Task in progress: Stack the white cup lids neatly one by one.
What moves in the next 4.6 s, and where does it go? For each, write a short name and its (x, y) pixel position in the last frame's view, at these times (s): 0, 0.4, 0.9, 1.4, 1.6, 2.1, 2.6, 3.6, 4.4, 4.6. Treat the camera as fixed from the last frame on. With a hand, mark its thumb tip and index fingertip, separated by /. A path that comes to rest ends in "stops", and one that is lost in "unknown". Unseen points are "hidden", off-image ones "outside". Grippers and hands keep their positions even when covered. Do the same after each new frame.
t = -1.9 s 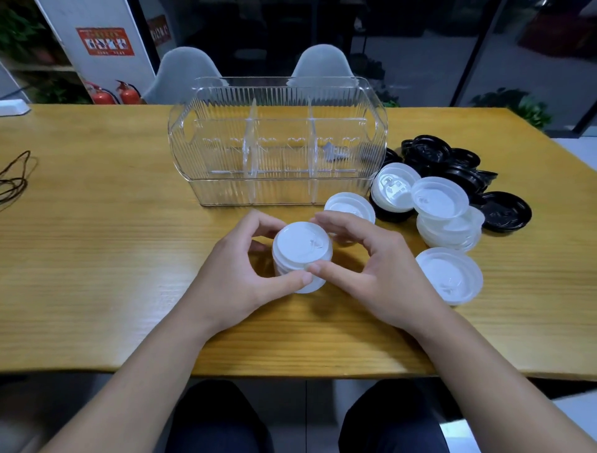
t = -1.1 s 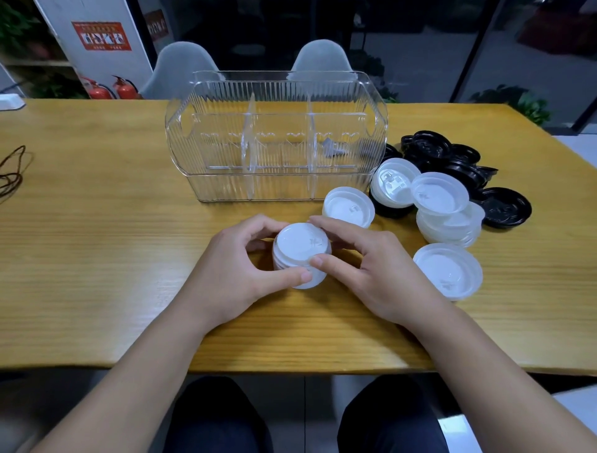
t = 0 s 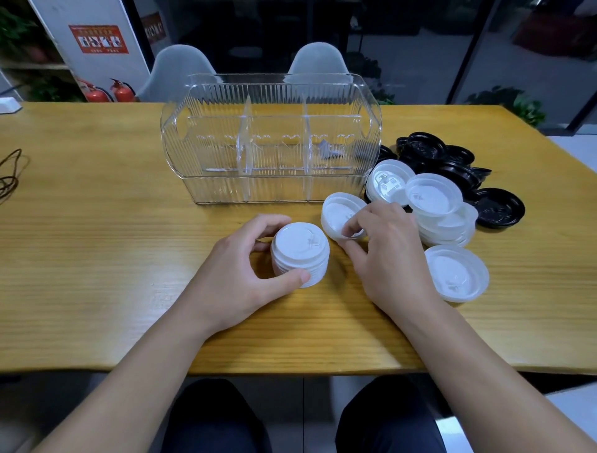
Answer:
white cup lid: (343, 214) (343, 197) (330, 212) (315, 226) (315, 230) (315, 226) (302, 241) stops
white cup lid: hidden (350, 228) (350, 228) (350, 228) (350, 228) (350, 228) (350, 228) (350, 228) (342, 220) (341, 221)
left hand: (305, 276)/(294, 224) (293, 240)/(289, 212) (314, 257)/(294, 187) (315, 255)/(285, 200) (316, 255)/(280, 207) (304, 263)/(283, 209) (319, 287)/(288, 194) (312, 280)/(299, 219) (315, 269)/(298, 215) (316, 270)/(300, 216)
right hand: (344, 240)/(350, 239) (352, 220)/(358, 219) (364, 206)/(351, 187) (311, 255)/(328, 195) (305, 264)/(323, 195) (318, 248)/(341, 188) (312, 261)/(305, 226) (323, 234)/(324, 211) (341, 242)/(348, 242) (335, 241)/(349, 242)

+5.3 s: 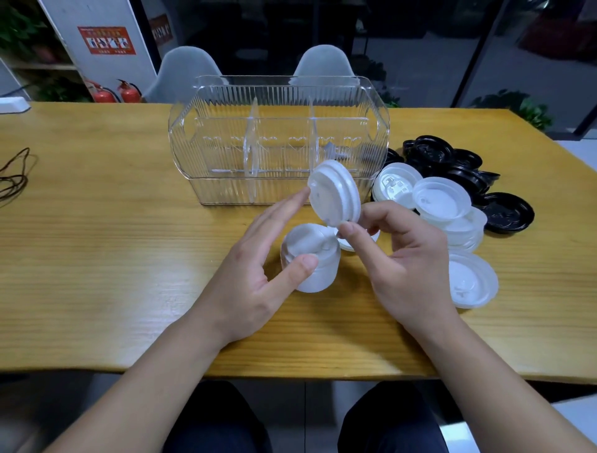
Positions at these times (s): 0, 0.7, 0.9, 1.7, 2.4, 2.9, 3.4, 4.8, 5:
white cup lid: (334, 194) (330, 244) (322, 239) (317, 236) (313, 244) (315, 245) (307, 237) (318, 251) (320, 252)
white cup lid: (359, 239) (359, 239) (359, 239) (359, 239) (359, 239) (359, 239) (351, 226) (366, 200) (361, 205)
left hand: (310, 255)/(303, 198) (342, 281)/(322, 211) (332, 272)/(309, 207) (315, 280)/(306, 194) (328, 286)/(289, 187) (326, 291)/(294, 192) (319, 275)/(304, 212) (323, 290)/(318, 220) (333, 285)/(318, 214)
right hand: (346, 230)/(350, 232) (299, 272)/(313, 244) (313, 265)/(317, 234) (313, 260)/(328, 205) (313, 267)/(324, 228) (309, 265)/(321, 218) (349, 236)/(348, 225) (396, 196)/(391, 195) (395, 194)/(385, 193)

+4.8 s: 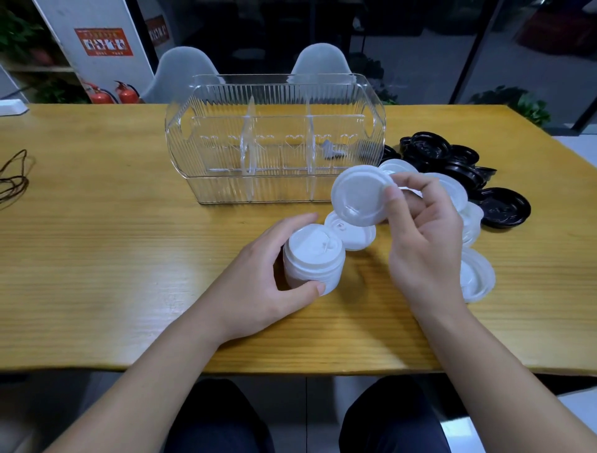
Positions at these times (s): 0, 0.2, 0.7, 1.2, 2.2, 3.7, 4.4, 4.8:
stack of white cup lids: (313, 261) (315, 260) (307, 266) (307, 266) (312, 263) (293, 244) (298, 256) (298, 257)
white cup lid: (362, 196) (357, 201) (333, 241) (317, 235) (313, 247) (295, 229) (299, 239) (298, 240)
white cup lid: (352, 234) (352, 234) (352, 234) (352, 234) (352, 234) (348, 227) (344, 203) (329, 199)
left hand: (321, 286)/(315, 217) (330, 280)/(315, 211) (332, 279)/(313, 207) (325, 261)/(290, 212) (323, 288)/(303, 192) (314, 254)/(294, 205) (315, 263)/(300, 201) (305, 252)/(298, 194)
right hand: (392, 191)/(387, 190) (391, 189)/(381, 189) (361, 209)/(347, 210) (307, 272)/(324, 198) (320, 263)/(311, 218) (344, 249)/(349, 252) (362, 209)/(360, 217) (349, 221)/(343, 216)

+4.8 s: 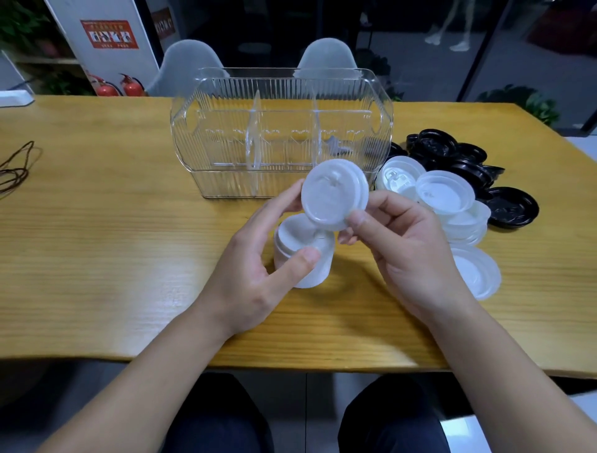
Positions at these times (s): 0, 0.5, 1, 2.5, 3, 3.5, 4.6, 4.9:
stack of white cup lids: (303, 252) (300, 252) (314, 252) (336, 253) (365, 251) (335, 245) (281, 225) (283, 227)
white cup lid: (335, 194) (332, 217) (314, 236) (340, 237) (373, 236) (339, 231) (281, 210) (283, 212)
pile of upturned white lids: (464, 225) (464, 225) (464, 225) (464, 225) (464, 225) (415, 232) (337, 208) (337, 208)
white cup lid: (445, 192) (445, 192) (445, 192) (445, 192) (445, 192) (402, 192) (307, 186) (307, 186)
white cup lid: (473, 272) (473, 272) (473, 272) (473, 272) (473, 272) (406, 285) (341, 257) (341, 257)
white cup lid: hidden hidden hidden hidden (460, 219) (410, 221) (337, 202) (341, 201)
left hand: (309, 248)/(303, 190) (319, 256)/(296, 184) (330, 285)/(306, 194) (350, 275)/(335, 221) (380, 274)/(362, 219) (351, 266)/(334, 214) (298, 240)/(279, 196) (301, 243)/(282, 197)
right hand: (354, 217)/(348, 212) (326, 244)/(342, 195) (312, 258)/(315, 214) (391, 248)/(409, 211) (448, 238)/(494, 200) (390, 238)/(428, 196) (339, 215)/(341, 213) (343, 212)/(343, 218)

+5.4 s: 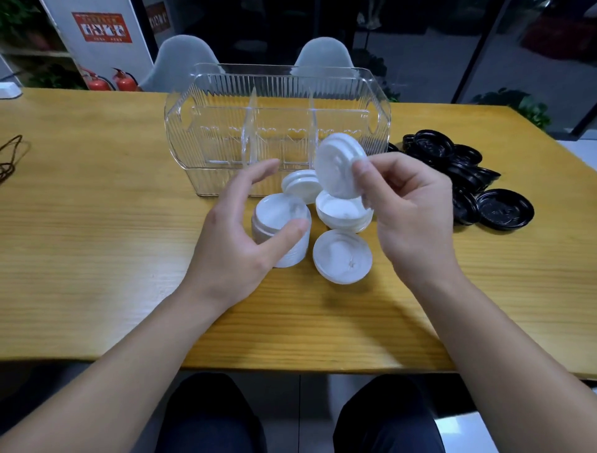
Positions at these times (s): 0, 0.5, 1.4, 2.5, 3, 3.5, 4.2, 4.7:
stack of white cup lids: (281, 232) (281, 232) (281, 232) (280, 236) (280, 234) (278, 234) (277, 233) (267, 240)
white cup lid: (341, 166) (298, 180) (287, 195) (285, 217) (285, 219) (283, 218) (282, 217) (276, 221)
white cup lid: (343, 205) (343, 205) (343, 205) (343, 205) (343, 205) (343, 205) (327, 192) (316, 186)
left hand: (301, 223)/(274, 167) (298, 219)/(272, 165) (284, 225)/(269, 169) (291, 266)/(284, 207) (304, 268)/(288, 207) (300, 247)/(289, 197) (298, 245)/(287, 197) (307, 246)/(282, 173)
right hand: (363, 165)/(357, 181) (322, 187)/(322, 187) (298, 214)/(307, 171) (293, 231)/(291, 201) (287, 238)/(291, 202) (319, 202)/(317, 192) (334, 199)/(340, 206) (354, 173)/(340, 186)

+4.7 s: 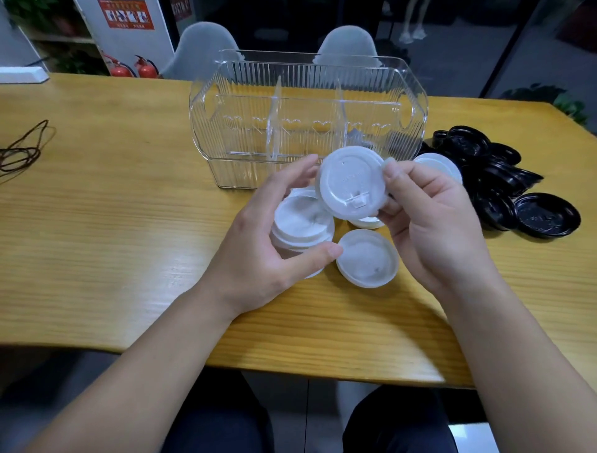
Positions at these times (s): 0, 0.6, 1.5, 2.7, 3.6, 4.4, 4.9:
white cup lid: (352, 183) (320, 194) (315, 207) (310, 219) (310, 218) (307, 215) (306, 212)
white cup lid: (368, 219) (368, 219) (368, 219) (368, 219) (368, 219) (362, 204) (339, 186)
left hand: (335, 246)/(310, 167) (336, 236)/(296, 165) (329, 237)/(281, 188) (335, 264)/(302, 165) (329, 237)/(317, 191) (327, 235)/(315, 193) (316, 216)/(303, 169)
right hand: (390, 171)/(373, 183) (352, 195)/(353, 168) (310, 245)/(327, 177) (314, 238)/(313, 192) (352, 207)/(358, 196) (355, 211)/(363, 211) (343, 212)/(355, 209)

